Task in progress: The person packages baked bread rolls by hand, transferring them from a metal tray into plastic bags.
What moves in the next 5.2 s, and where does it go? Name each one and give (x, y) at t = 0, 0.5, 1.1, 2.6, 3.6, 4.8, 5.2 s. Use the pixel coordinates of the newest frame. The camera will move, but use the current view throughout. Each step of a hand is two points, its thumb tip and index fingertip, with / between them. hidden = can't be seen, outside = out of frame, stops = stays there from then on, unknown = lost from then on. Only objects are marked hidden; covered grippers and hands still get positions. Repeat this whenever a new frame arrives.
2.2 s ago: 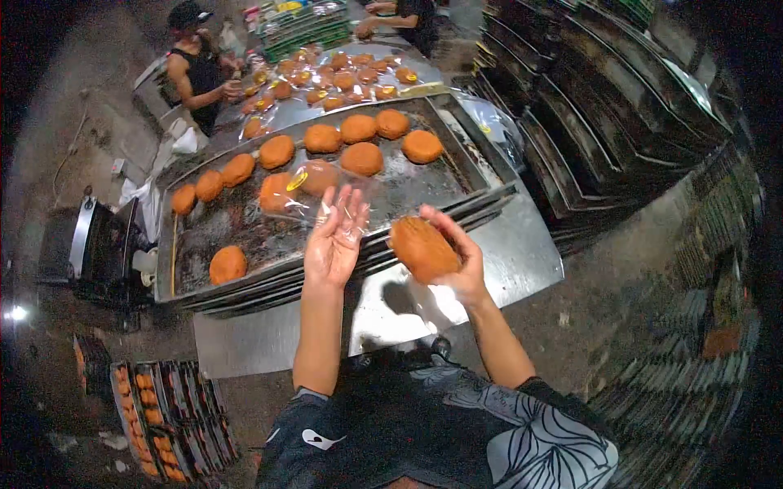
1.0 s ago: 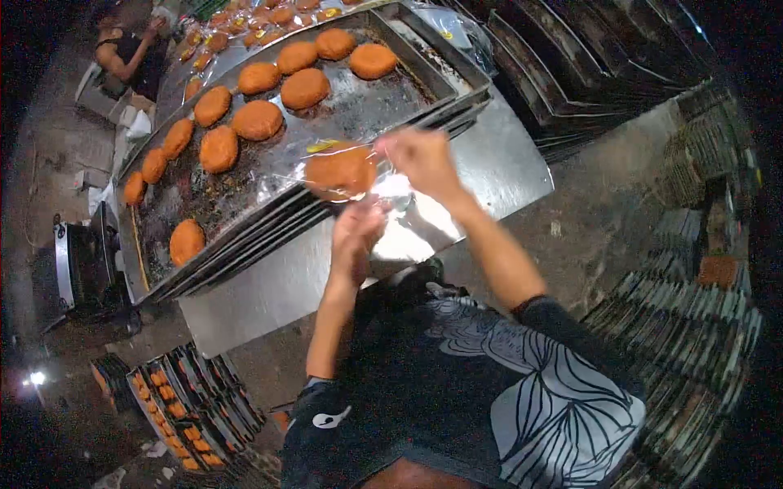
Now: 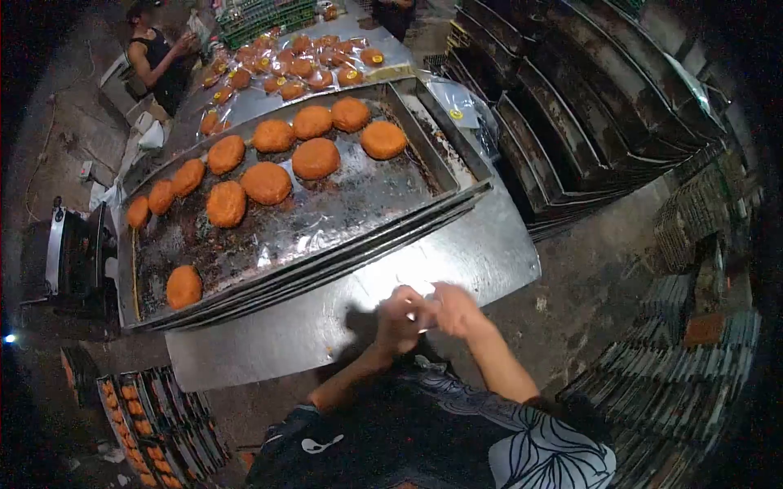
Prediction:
round bread roll: (383, 139) (374, 136) (271, 244) hidden hidden hidden hidden
round bread roll: (266, 183) (266, 183) (266, 183) (266, 183) (332, 226) hidden hidden
round bread roll: (226, 204) (226, 204) (226, 204) (226, 204) (226, 204) (226, 204) (193, 232)
clear plastic bag with yellow label: (418, 308) (208, 244) (239, 236) hidden hidden hidden hidden
clear plastic bag with yellow label: hidden hidden hidden (225, 283) (330, 231) hidden hidden
clear plastic bag with yellow label: hidden hidden hidden hidden hidden (215, 292) (136, 316)
left hand: (431, 307)/(430, 307) (198, 244)/(207, 228) (245, 262)/(261, 227) (221, 285)/(223, 268) (378, 300)/(380, 286) (210, 301)/(213, 287) (133, 324)/(135, 303)
right hand: (430, 290)/(420, 284) (356, 146)/(372, 126) (267, 279)/(295, 208) (258, 268)/(256, 253) (355, 207)/(354, 205) (244, 286)/(245, 266) (200, 252)/(187, 227)

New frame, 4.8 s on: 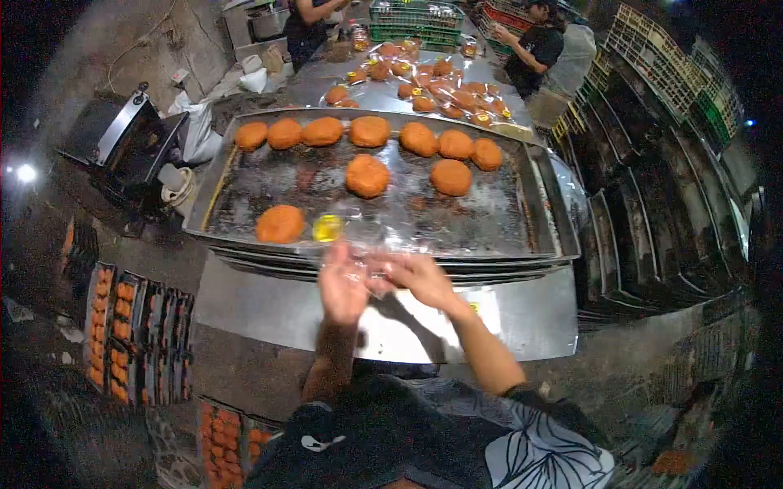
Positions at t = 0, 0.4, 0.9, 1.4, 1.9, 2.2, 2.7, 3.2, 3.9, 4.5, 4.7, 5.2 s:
round bread roll: (367, 175) (346, 182) (417, 228) (507, 235) hidden hidden hidden hidden hidden hidden hidden hidden
round bread roll: (450, 177) (450, 177) (450, 177) (450, 177) (450, 177) (450, 177) (450, 177) (395, 219) hidden hidden hidden hidden
round bread roll: (486, 154) (486, 154) (486, 154) (486, 154) (486, 154) (486, 154) (486, 154) (486, 154) (486, 154) (486, 154) (486, 154) (467, 154)
clear plastic bag with yellow label: (350, 244) (222, 224) (399, 196) (515, 237) hidden hidden hidden hidden hidden hidden hidden hidden
clear plastic bag with yellow label: hidden hidden hidden hidden (478, 322) (491, 331) (353, 224) (373, 194) hidden hidden hidden hidden
clear plastic bag with yellow label: hidden hidden hidden hidden hidden hidden hidden hidden hidden (508, 340) (545, 243) (277, 214)
left hand: (340, 250)/(347, 240) (218, 230)/(225, 212) (396, 221)/(392, 203) (499, 322)/(500, 320) (485, 343)/(484, 336) (506, 345)/(506, 340) (345, 225)/(344, 212) (371, 210)/(358, 188) (467, 356)/(470, 348) (525, 340)/(524, 334) (519, 298)/(515, 285) (270, 210)/(271, 198)
right hand: (392, 253)/(388, 237) (340, 202)/(342, 173) (413, 267)/(459, 228) (520, 218)/(523, 209) (479, 357)/(475, 353) (504, 345)/(493, 353) (440, 216)/(447, 181) (402, 244)/(457, 195) (499, 200)/(510, 168) (515, 339)/(511, 341) (559, 274)/(539, 261) (454, 161)/(462, 144)

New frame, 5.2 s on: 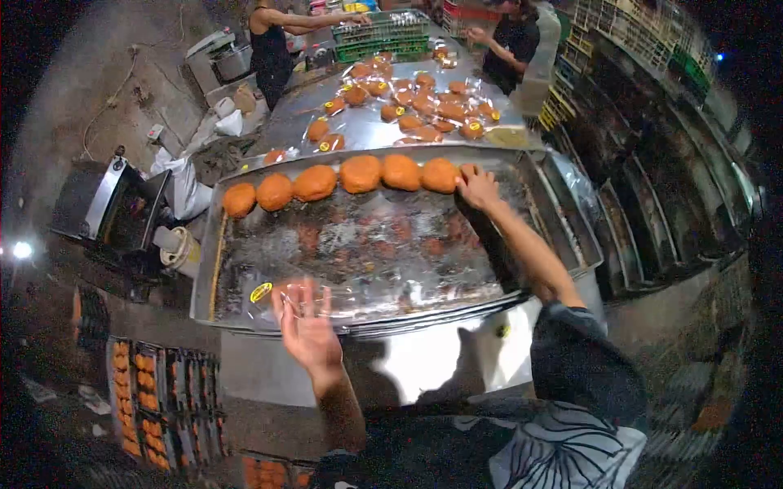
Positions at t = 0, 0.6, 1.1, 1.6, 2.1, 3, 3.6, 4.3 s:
round bread roll: (471, 176) (466, 305) (463, 286) hidden hidden hidden hidden hidden
round bread roll: (440, 176) (440, 176) (440, 176) (440, 176) (440, 176) (440, 176) (440, 176) (398, 267)
clear plastic bag with yellow label: (291, 303) (420, 264) (473, 286) hidden hidden hidden hidden hidden
clear plastic bag with yellow label: hidden hidden hidden hidden hidden (529, 352) (382, 286) (418, 265)
left hand: (284, 304)/(280, 284) (449, 280)/(410, 253) (491, 314)/(497, 296) (527, 369)/(524, 352) (500, 370)/(500, 360) (531, 368)/(525, 365) (376, 288)/(382, 277) (431, 306)/(441, 281)
right hand: (461, 190)/(466, 169) (474, 325)/(510, 273) (508, 317)/(536, 274) (208, 452)/(179, 432) (428, 470)/(407, 449) (531, 376)/(534, 381) (423, 312)/(417, 288) (435, 319)/(480, 272)

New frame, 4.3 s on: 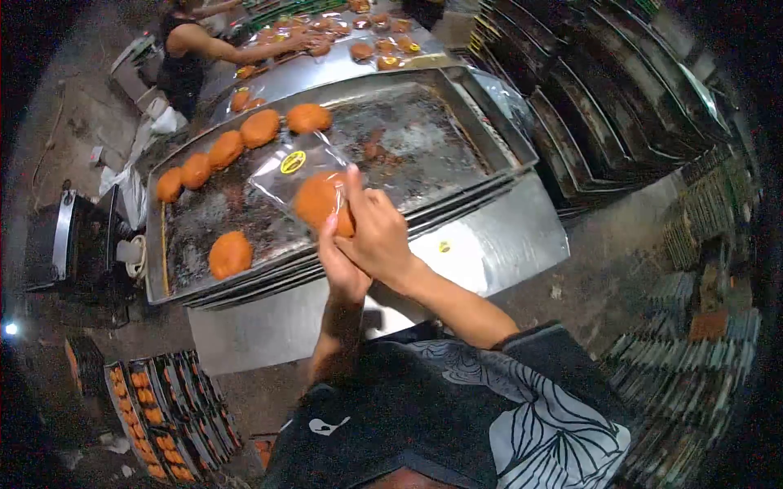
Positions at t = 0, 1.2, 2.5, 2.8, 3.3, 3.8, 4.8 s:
round bread roll: (196, 170) (196, 170) (196, 170) (196, 170) (196, 170) (196, 170) (315, 216)
round bread roll: (169, 185) (169, 185) (229, 254) (248, 220) (295, 37) hidden hidden
clear plastic bag with yellow label: (448, 257) (470, 242) (130, 273) (183, 242) (291, 40) hidden hidden
clear plastic bag with yellow label: hidden hidden hidden hidden hidden (461, 273) (219, 279)
left hand: (330, 217)/(340, 193) (509, 287)/(508, 278) (159, 274)/(156, 254) (240, 249)/(250, 229) (467, 300)/(463, 289) (471, 280)/(470, 276) (206, 286)/(207, 270)
right hand: (340, 230)/(359, 167) (507, 242)/(489, 243) (203, 288)/(166, 237) (242, 267)/(248, 219) (440, 261)/(441, 242) (479, 283)/(474, 287) (289, 225)/(297, 188)

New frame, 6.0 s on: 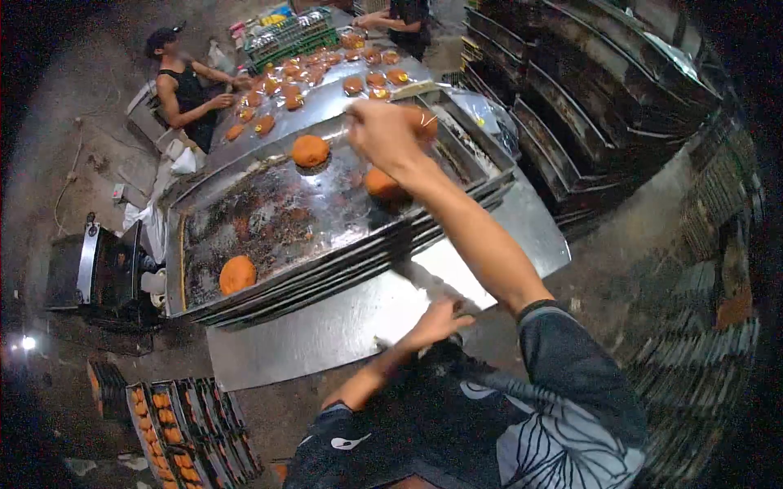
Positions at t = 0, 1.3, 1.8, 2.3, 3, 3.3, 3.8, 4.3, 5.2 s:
round bread roll: (384, 183) (384, 183) (325, 228) (382, 225) hidden hidden hidden hidden hidden
round bread roll: (310, 150) (310, 150) (310, 150) (310, 150) (310, 150) (310, 150) (310, 150) (293, 170) (338, 219)
clear plastic bag with yellow label: hidden (350, 234) (264, 250) (381, 215) hidden hidden hidden hidden hidden
clear plastic bag with yellow label: hidden hidden hidden hidden hidden (477, 276) (243, 252) (198, 272) (308, 190)
left hand: (466, 316)/(462, 305) (356, 240)/(356, 223) (258, 252)/(253, 237) (405, 240)/(403, 228) (481, 289)/(483, 295) (487, 278)/(483, 274) (242, 246)/(242, 236) (191, 278)/(198, 263) (326, 225)/(346, 194)
right hand: (351, 123)/(349, 114) (392, 235)/(364, 233) (333, 250)/(313, 211) (407, 236)/(427, 191) (480, 304)/(476, 299) (482, 285)/(475, 281) (330, 167)/(342, 132) (292, 185)/(277, 164) (341, 242)/(359, 183)

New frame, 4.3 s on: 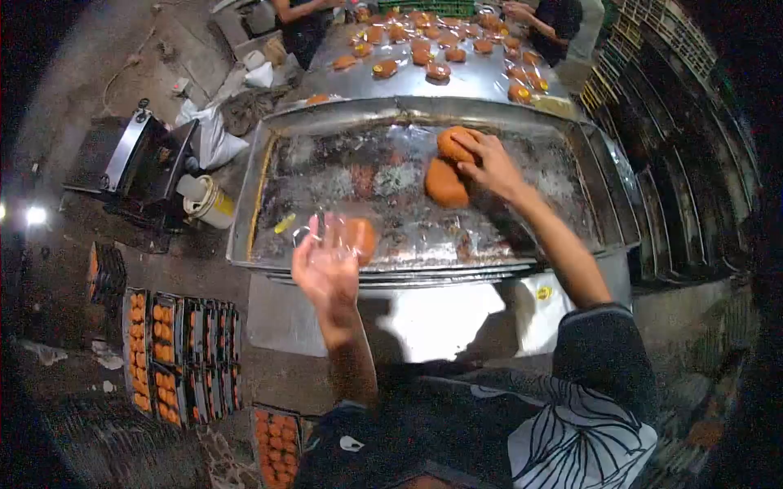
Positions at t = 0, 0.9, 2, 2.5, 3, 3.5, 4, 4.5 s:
round bread roll: (445, 183) (445, 183) (445, 183) (445, 183) (449, 248) (511, 246) (593, 48) hidden
round bread roll: (458, 144) (545, 250) hidden hidden hidden hidden hidden hidden
clear plastic bag with yellow label: (316, 232) (571, 226) hidden hidden hidden hidden hidden hidden
clear plastic bag with yellow label: hidden hidden (574, 329) (418, 279) (443, 229) (539, 228) (656, 84) hidden
left hand: (304, 239)/(315, 218) (572, 275)/(571, 234) (571, 340)/(568, 340) (400, 282)/(392, 260) (421, 262)/(398, 221) (555, 286)/(544, 251) (552, 350)/(555, 334) (569, 341)/(562, 341)
right hand: (464, 166)/(457, 134) (570, 294)/(617, 250) (578, 343)/(578, 340) (477, 276)/(477, 250) (482, 261)/(517, 205) (573, 256)/(588, 232) (598, 209)/(599, 175) (568, 353)/(564, 349)

